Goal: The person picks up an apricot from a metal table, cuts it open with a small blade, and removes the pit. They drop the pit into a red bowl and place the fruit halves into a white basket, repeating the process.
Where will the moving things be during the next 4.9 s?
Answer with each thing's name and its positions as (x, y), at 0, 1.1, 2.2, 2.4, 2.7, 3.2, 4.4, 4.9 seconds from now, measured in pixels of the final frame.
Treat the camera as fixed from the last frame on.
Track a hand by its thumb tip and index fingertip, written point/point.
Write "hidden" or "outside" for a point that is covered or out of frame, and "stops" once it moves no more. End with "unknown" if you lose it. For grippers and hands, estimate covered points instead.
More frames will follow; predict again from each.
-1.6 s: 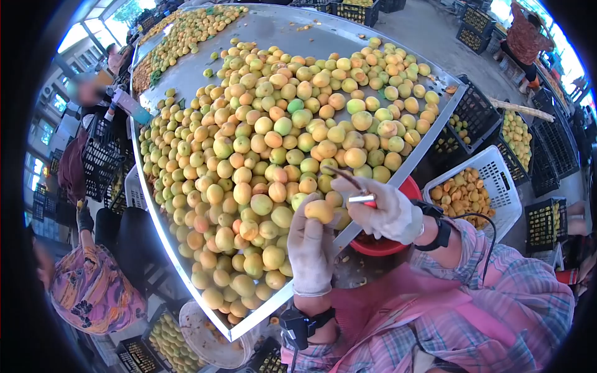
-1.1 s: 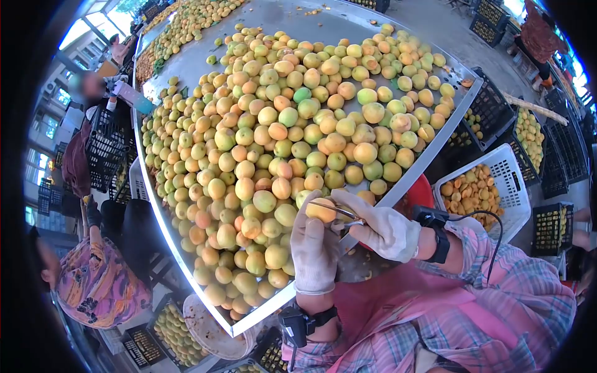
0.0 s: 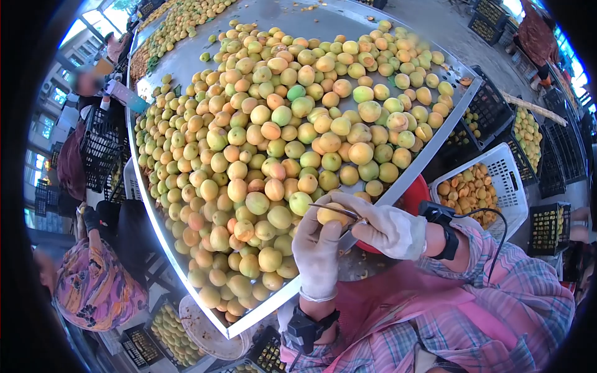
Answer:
red-handled curved pitting knife: (354, 216) (348, 219) (351, 219) (347, 220) (349, 221) (349, 220) (349, 225) (356, 203)
right hand: (352, 233)/(336, 191) (346, 237)/(330, 200) (346, 233)/(335, 195) (344, 234)/(329, 197) (349, 238)/(332, 196) (345, 233)/(333, 194) (344, 239)/(334, 200) (356, 221)/(345, 191)

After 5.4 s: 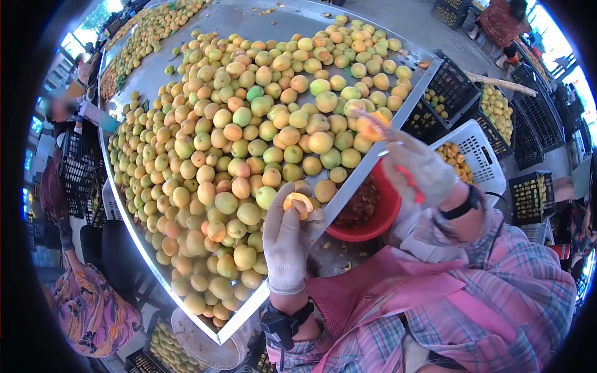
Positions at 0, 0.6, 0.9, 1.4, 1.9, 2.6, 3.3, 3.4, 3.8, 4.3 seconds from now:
red-handled curved pitting knife: (396, 159) (481, 145) (378, 156) (328, 164) (319, 154) (342, 133) (349, 153) (355, 151) (317, 186) (321, 201)
yellow-orange apricot: (298, 205) (307, 216) (300, 217) (298, 216) (313, 215) (317, 210) (313, 217) (312, 218) (310, 223) (310, 224)
left hand: (293, 208)/(291, 188) (318, 222)/(304, 198) (317, 218)/(297, 197) (316, 211)/(304, 195) (328, 213)/(322, 198) (332, 207)/(326, 192) (318, 204)/(317, 196) (320, 205)/(320, 197) (295, 210)/(308, 204) (300, 217)/(314, 198)
right hand: (397, 154)/(378, 154) (465, 145)/(458, 125) (345, 156)/(336, 129) (296, 182)/(283, 159) (296, 166)/(279, 158) (322, 137)/(302, 134) (329, 147)/(315, 148) (336, 141)/(334, 160) (305, 193)/(298, 192) (306, 217)/(301, 221)

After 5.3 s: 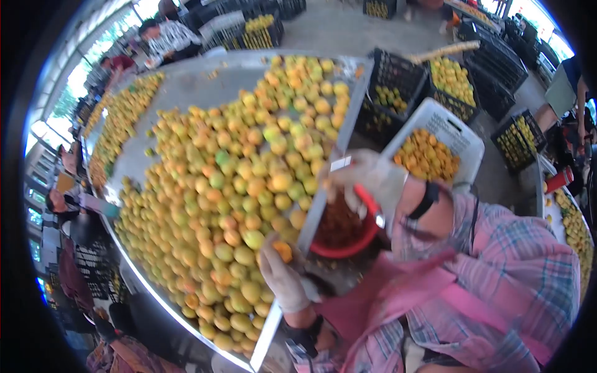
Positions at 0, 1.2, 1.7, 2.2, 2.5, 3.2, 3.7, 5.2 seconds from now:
red-handled curved pitting knife: (354, 186) (331, 219) (405, 141) (419, 144) (391, 136) (329, 177) (334, 182) (332, 186)
yellow-orange apricot: (282, 251) (326, 238) (394, 156) hidden hidden hidden hidden hidden
left hand: (270, 246)/(278, 235) (324, 237)/(317, 215) (315, 240)/(316, 221) (311, 237)/(311, 221) (309, 239)/(308, 222) (290, 241)/(290, 226) (294, 240)/(292, 226) (296, 240)/(293, 226)
right hand: (330, 177)/(324, 182) (324, 236)/(320, 228) (397, 152)/(392, 149) (416, 151)/(416, 146) (382, 144)/(384, 140) (316, 150)/(307, 164) (319, 168)/(317, 177) (314, 176)/(312, 184)

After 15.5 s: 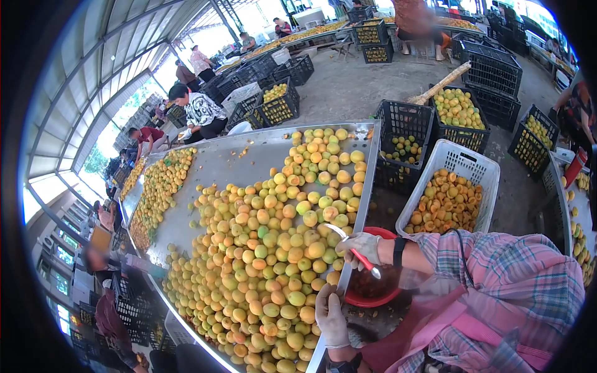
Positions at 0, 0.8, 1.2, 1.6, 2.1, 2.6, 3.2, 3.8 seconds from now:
red-handled curved pitting knife: (355, 252) (356, 252) (355, 252) (355, 252) (353, 253) (350, 250) (288, 202) (283, 210)
right hand: (338, 248)/(341, 253) (339, 249)/(342, 253) (338, 248)/(344, 255) (337, 248)/(343, 255) (337, 251)/(339, 254) (332, 250)/(339, 255) (289, 208)/(289, 202) (288, 222)/(287, 213)

